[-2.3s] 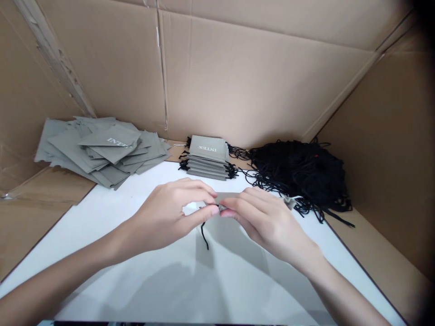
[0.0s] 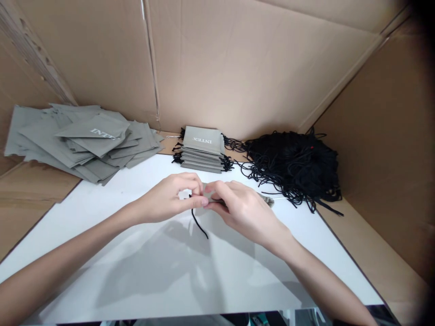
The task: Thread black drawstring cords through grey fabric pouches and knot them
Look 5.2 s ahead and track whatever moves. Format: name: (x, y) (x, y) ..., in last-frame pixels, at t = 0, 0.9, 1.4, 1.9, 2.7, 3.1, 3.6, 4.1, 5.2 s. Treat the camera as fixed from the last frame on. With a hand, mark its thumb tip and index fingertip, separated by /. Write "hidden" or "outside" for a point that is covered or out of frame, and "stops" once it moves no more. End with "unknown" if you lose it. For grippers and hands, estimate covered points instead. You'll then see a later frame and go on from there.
grey INTEX fabric pouch: (213, 198) (214, 196) (216, 194) (214, 195) (215, 187) (218, 180) stops
black drawstring cord: (194, 215) (189, 211) (189, 208) (189, 209) (193, 199) (195, 198) (193, 195) (192, 190) (197, 182)
left hand: (208, 198)/(196, 207) (204, 188)/(200, 195) (204, 183)/(200, 190) (200, 182)/(200, 190) (205, 181)/(193, 169) (200, 179)/(184, 174) (204, 179)/(189, 161) (196, 177)/(182, 161) (191, 171)/(188, 174)
right hand: (211, 202)/(210, 199) (206, 200)/(208, 190) (207, 202)/(207, 189) (205, 203)/(211, 189) (208, 189)/(219, 181) (208, 186)/(211, 188) (207, 186)/(215, 192) (207, 185)/(215, 193) (211, 183)/(219, 192)

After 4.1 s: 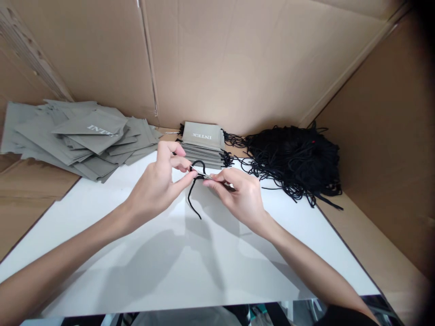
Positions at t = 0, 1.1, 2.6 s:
black drawstring cord: (192, 186) (196, 178) (173, 173)
left hand: (196, 173)/(181, 157) (190, 166)/(187, 170) (166, 150)/(167, 158)

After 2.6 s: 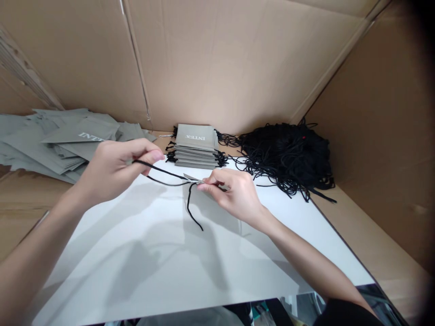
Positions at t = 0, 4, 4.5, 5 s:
grey INTEX fabric pouch: (207, 182) (225, 206) (219, 213) (225, 219)
black drawstring cord: (163, 177) hidden hidden (196, 179)
right hand: (200, 185)/(208, 190) (218, 182)/(219, 181) (206, 190)/(207, 186) (212, 172)/(210, 168)

